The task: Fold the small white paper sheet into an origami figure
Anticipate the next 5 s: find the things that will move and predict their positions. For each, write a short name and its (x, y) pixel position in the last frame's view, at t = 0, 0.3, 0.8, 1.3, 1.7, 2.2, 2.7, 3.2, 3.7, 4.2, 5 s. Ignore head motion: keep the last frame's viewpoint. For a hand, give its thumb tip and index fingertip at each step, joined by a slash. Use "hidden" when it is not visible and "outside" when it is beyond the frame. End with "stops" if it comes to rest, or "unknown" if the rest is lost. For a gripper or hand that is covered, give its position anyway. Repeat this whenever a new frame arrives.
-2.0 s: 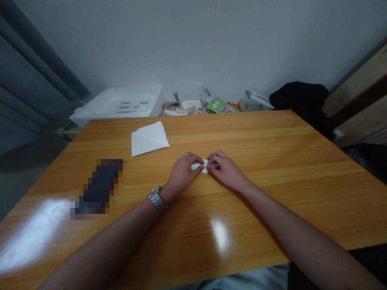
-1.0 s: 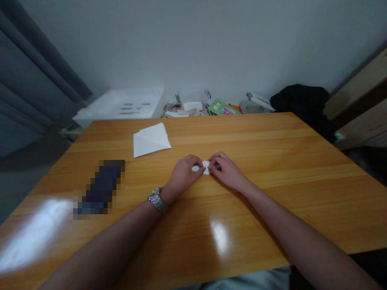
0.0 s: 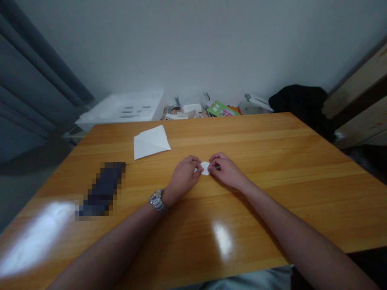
left hand: (201, 167)/(201, 171) (202, 170)/(201, 171) (201, 170)/(200, 171) (200, 167)/(199, 171) (200, 167)/(199, 169) (200, 168)/(200, 165) (204, 168)/(204, 162) (203, 168)/(204, 162) (200, 168)/(205, 163) (206, 175)/(208, 169) (211, 185)/(216, 176)
right hand: (210, 167)/(210, 170) (211, 168)/(210, 170) (211, 167)/(211, 170) (210, 167)/(212, 169) (211, 167)/(211, 168) (210, 167)/(211, 164) (210, 167)/(212, 165) (214, 167)/(218, 163) (214, 167)/(218, 163) (215, 164)/(216, 158) (219, 166)/(211, 166)

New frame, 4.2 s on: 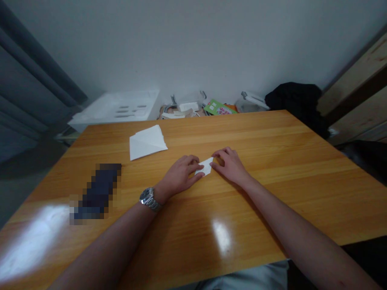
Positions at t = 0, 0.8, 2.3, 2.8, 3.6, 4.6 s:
left hand: (204, 174)/(205, 168) (208, 184)/(214, 175) (200, 172)/(203, 163) (203, 174)/(204, 166) (203, 171)/(203, 169) (202, 168)/(201, 170)
right hand: (212, 163)/(213, 157) (216, 165)/(208, 165) (213, 168)/(206, 167) (210, 170)/(205, 168) (208, 170)/(205, 170) (208, 168)/(208, 169)

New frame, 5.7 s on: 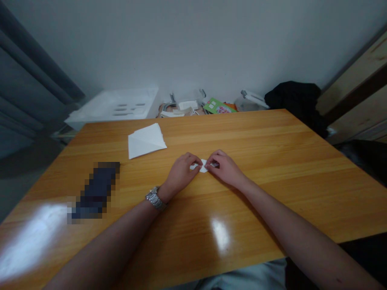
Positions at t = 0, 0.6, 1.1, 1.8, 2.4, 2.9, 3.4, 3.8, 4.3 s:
small folded white paper: (203, 165) (204, 165) (203, 165) (203, 166) (204, 164) (204, 164) (203, 164) (203, 163) (199, 157)
left hand: (199, 166)/(202, 165) (199, 165)/(200, 167) (199, 166)/(201, 162) (197, 166)/(204, 164) (196, 175)/(205, 168) (200, 175)/(206, 167) (197, 179)/(204, 168) (198, 177)/(204, 169) (201, 175)/(201, 165)
right hand: (207, 165)/(207, 166) (208, 165)/(209, 167) (208, 165)/(208, 164) (207, 166)/(205, 164) (208, 164)/(206, 164) (209, 166)/(203, 161) (208, 180)/(203, 159) (208, 177)/(203, 158) (209, 173)/(203, 158)

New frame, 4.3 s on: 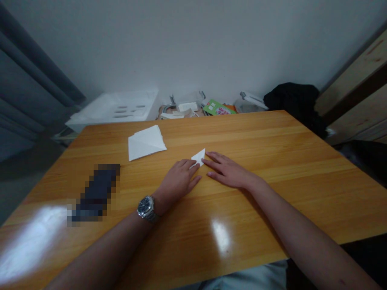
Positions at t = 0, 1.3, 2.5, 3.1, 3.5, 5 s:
small folded white paper: (199, 159) (201, 164) (201, 163) (199, 162) (199, 163) (202, 167)
left hand: (200, 176)/(200, 166) (205, 187)/(207, 171) (202, 181)/(207, 169) (201, 174)/(202, 167) (197, 172)/(199, 168) (199, 173)/(203, 170)
right hand: (209, 175)/(203, 160) (209, 170)/(202, 158) (208, 166)/(203, 157) (208, 165)/(202, 160) (208, 168)/(204, 167) (207, 171)/(202, 169)

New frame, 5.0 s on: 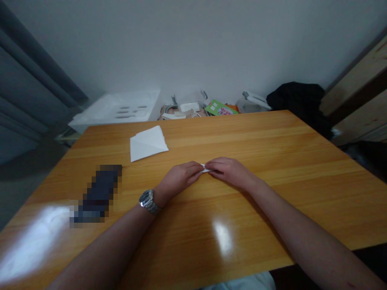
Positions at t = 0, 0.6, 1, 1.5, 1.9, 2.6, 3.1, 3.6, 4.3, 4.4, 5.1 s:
left hand: (202, 175)/(205, 171) (199, 169)/(199, 165) (201, 172)/(202, 168) (202, 174)/(200, 174) (200, 172)/(199, 172) (203, 175)/(201, 173) (202, 171)/(201, 171) (201, 169)/(202, 169) (201, 168)/(202, 167) (201, 168)/(202, 166) (202, 176)/(206, 166)

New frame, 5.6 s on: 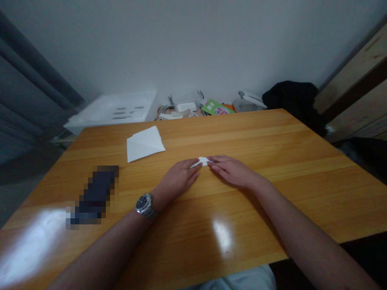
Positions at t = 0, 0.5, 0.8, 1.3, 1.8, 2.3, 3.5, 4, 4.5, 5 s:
small folded white paper: (203, 161) (204, 161) (204, 162) (204, 162) (204, 165) (202, 167) stops
left hand: (198, 174)/(203, 165) (196, 179)/(201, 166) (195, 180)/(202, 168) (196, 175)/(199, 162) (197, 176)/(202, 165) (199, 178)/(201, 167) (200, 177)/(200, 172) stops
right hand: (213, 168)/(205, 166) (214, 167)/(206, 165) (215, 168)/(206, 166) (213, 174)/(207, 171) (211, 174)/(203, 168) (211, 172)/(204, 169) (206, 173)/(202, 172) (206, 173)/(203, 173) (206, 172)/(204, 173) (207, 169)/(205, 170)

